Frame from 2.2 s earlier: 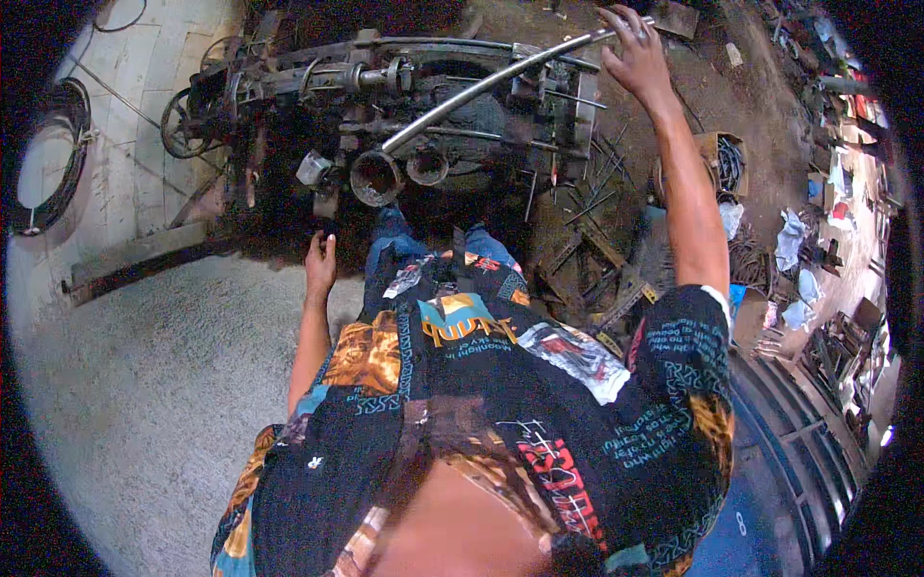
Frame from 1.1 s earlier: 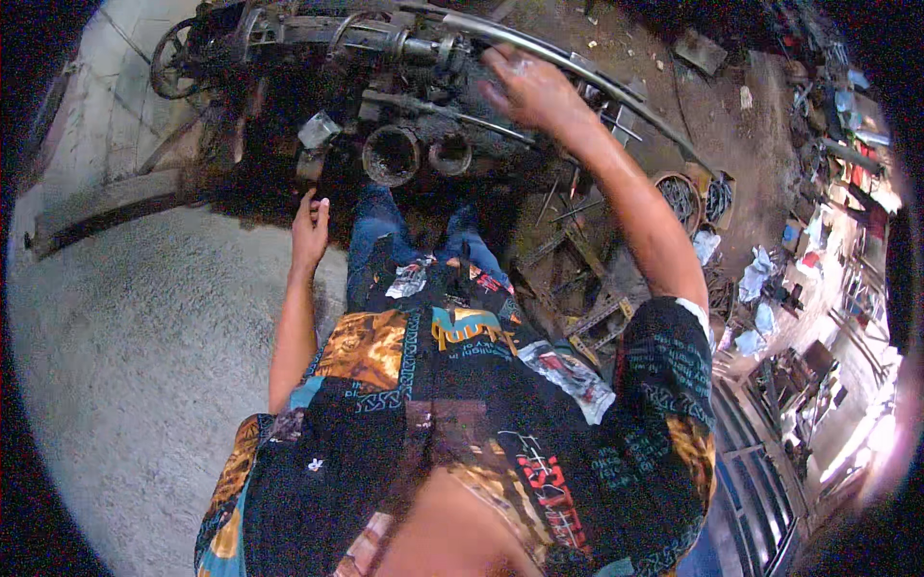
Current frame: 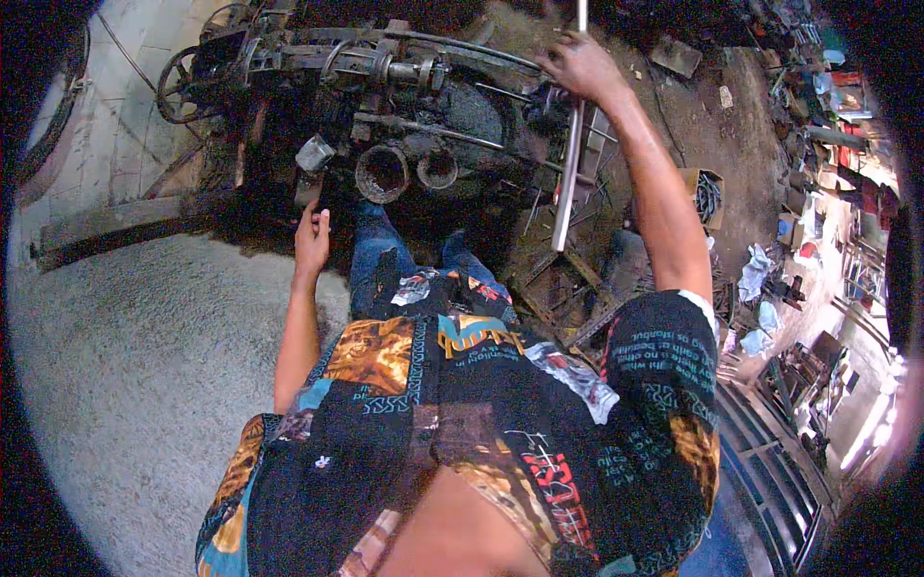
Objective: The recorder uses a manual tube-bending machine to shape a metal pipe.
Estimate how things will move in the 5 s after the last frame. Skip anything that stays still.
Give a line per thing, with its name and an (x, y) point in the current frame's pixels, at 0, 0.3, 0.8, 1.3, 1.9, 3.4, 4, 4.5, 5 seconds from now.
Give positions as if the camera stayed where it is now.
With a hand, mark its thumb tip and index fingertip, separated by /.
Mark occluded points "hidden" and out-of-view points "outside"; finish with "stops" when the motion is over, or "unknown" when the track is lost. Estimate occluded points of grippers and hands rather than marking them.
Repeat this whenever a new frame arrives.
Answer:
long shiny steel pipe handle: (575, 123) (584, 122) (571, 131) (557, 115) (568, 124) (611, 112) (604, 118) (592, 129) (592, 129)
small red-handled brush: (557, 189) (557, 189) (557, 189) (557, 189) hidden hidden hidden (546, 202) (549, 224)
left hand: (327, 212)/(315, 203) (332, 213)/(320, 204) (555, 186)/(543, 184) (519, 182)/(490, 200) (504, 175)/(483, 175) (546, 157)/(518, 153) (541, 162)/(512, 154) (349, 168)/(347, 167) (345, 179)/(339, 177)
right hand: (537, 65)/(547, 50) (577, 92)/(575, 68) (600, 38)/(587, 18) (612, 56)/(617, 51) (627, 76)/(631, 72) (604, 157)/(620, 151) (547, 184)/(578, 197) (536, 205)/(533, 206) (544, 231)/(534, 234)

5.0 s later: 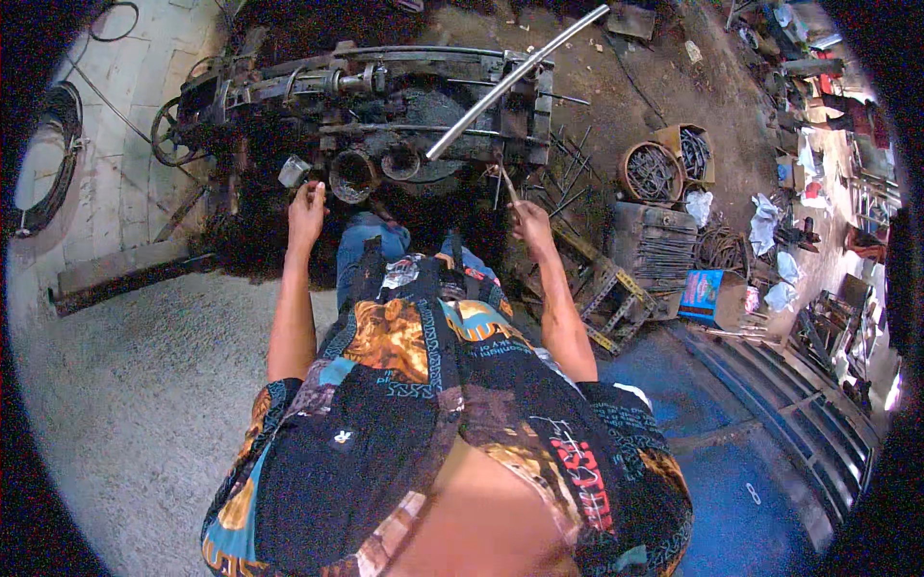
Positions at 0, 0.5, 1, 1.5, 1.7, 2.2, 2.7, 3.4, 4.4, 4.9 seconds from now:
small red-handled brush: (510, 188) (470, 118) (456, 104) (456, 106) (461, 120) (446, 158) (424, 179) (424, 177) (465, 120) (465, 120)
right hand: (517, 202)/(509, 207) (479, 149)/(473, 160) (464, 122)/(464, 133) (464, 127)/(464, 139) (465, 137)/(466, 147) (456, 181)/(458, 189) (437, 190)/(446, 198) (440, 187)/(448, 194) (470, 136)/(472, 150) (470, 139)/(471, 150)

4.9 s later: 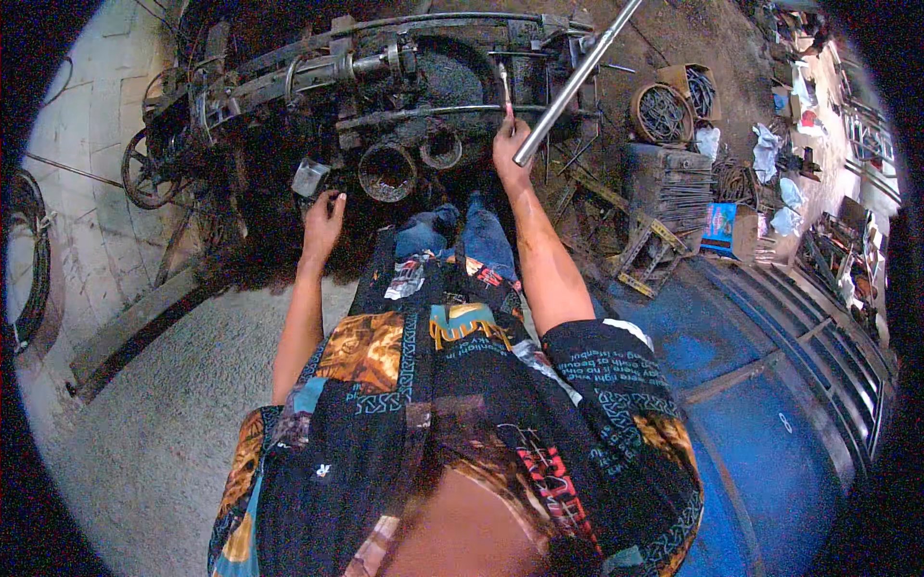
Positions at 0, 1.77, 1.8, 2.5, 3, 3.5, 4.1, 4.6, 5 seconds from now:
small red-handled brush: (507, 94) (522, 89) (516, 93) (521, 71) (509, 93) (464, 67) (492, 90) (501, 73) (501, 90)
right hand: (507, 111)/(507, 122) (521, 107)/(517, 115) (521, 109)/(516, 118) (522, 102)/(523, 102) (513, 113)/(505, 115) (477, 87)/(464, 92) (497, 108)/(496, 111) (505, 93)/(504, 103) (502, 109)/(502, 116)

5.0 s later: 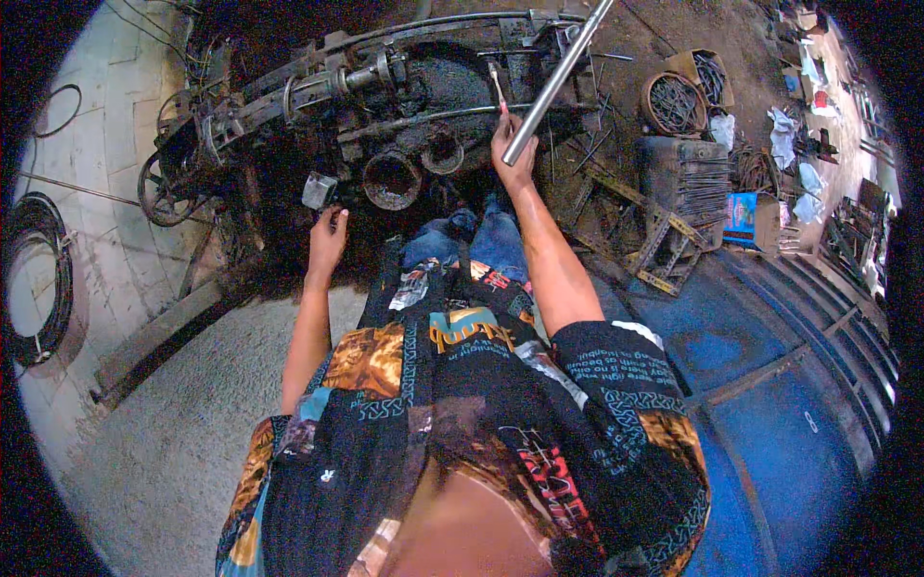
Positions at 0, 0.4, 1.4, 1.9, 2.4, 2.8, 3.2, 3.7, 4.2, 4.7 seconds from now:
small red-handled brush: (500, 92) (500, 98) (510, 91) (511, 89) (515, 99) (494, 77) (446, 67) (461, 95) (473, 106) (557, 146)
right hand: (502, 111)/(503, 118) (505, 113)/(503, 117) (508, 113)/(511, 105) (513, 112)/(514, 115) (517, 119)/(517, 124) (501, 89)/(486, 95) (454, 86)/(443, 96) (469, 107)/(469, 116) (485, 125)/(488, 129) (564, 170)/(566, 170)

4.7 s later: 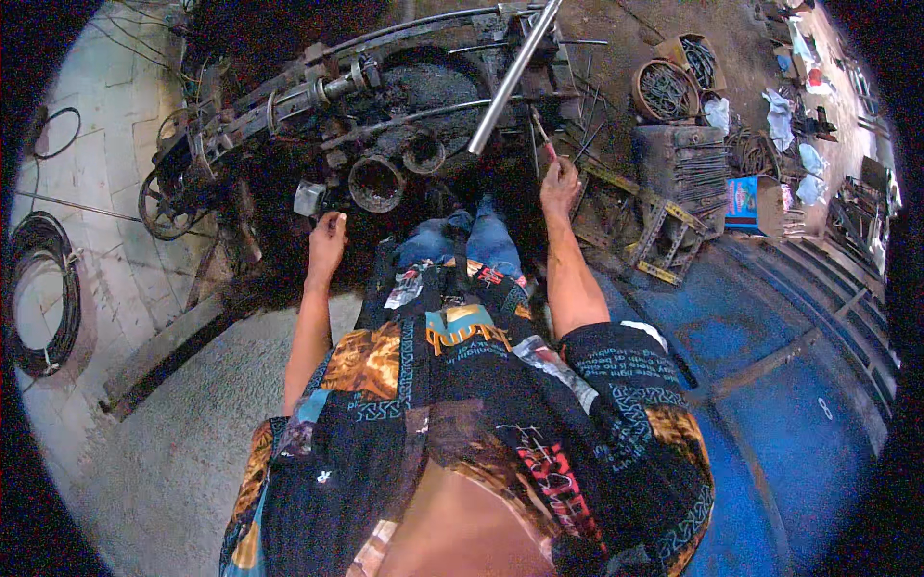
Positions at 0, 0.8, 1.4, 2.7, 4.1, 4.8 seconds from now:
small red-handled brush: (546, 140) (520, 121) (508, 117) hidden hidden hidden
thin dark metal rod: hidden hidden (497, 130) (449, 180) (227, 135) (271, 190)
dark spoked pulley wheel: (169, 202) (169, 202) (169, 202) (169, 202) (175, 175) (168, 189)
left hand: (344, 216)/(339, 216) (338, 246)/(333, 248) (333, 260)/(330, 263) (221, 223)/(223, 222) (168, 172)/(167, 172) (163, 184)/(163, 182)
right hand: (554, 164)/(557, 164) (518, 130)/(531, 122) (493, 145)/(507, 134) (449, 220)/(459, 214) (221, 145)/(237, 133) (230, 153)/(232, 137)

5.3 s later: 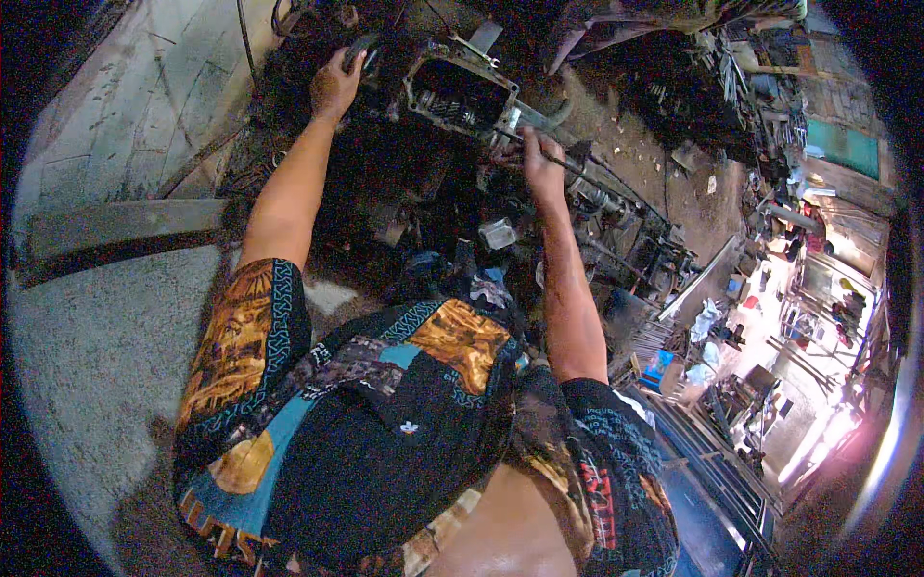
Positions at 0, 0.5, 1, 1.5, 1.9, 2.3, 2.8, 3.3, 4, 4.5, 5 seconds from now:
thin dark metal rod: (556, 160) (541, 117) (506, 165) (541, 112) (496, 143) (470, 152) (523, 141) (524, 173) (440, 170) (423, 152) (624, 243)
dark spoked pulley wheel: (357, 65) (363, 60) (374, 59) (363, 65) (357, 62) (357, 62) (355, 64) (354, 66) (353, 65) (357, 63) (317, 63)
left hand: (363, 53)/(346, 49) (370, 52)/(353, 48) (385, 54)/(364, 48) (374, 52)/(353, 47) (365, 52)/(351, 49) (365, 55)/(346, 51) (378, 34)/(360, 40) (352, 74)/(339, 67) (348, 84)/(333, 64) (362, 53)/(354, 37) (348, 61)/(331, 38)
right hand: (527, 131)/(521, 137) (494, 106)/(498, 109) (482, 135)/(487, 131) (492, 105)/(505, 107) (468, 126)/(473, 113) (457, 131)/(465, 127) (483, 118)/(491, 116) (479, 130)/(484, 122) (443, 141)/(450, 134) (439, 131)/(446, 128) (575, 196)/(569, 182)

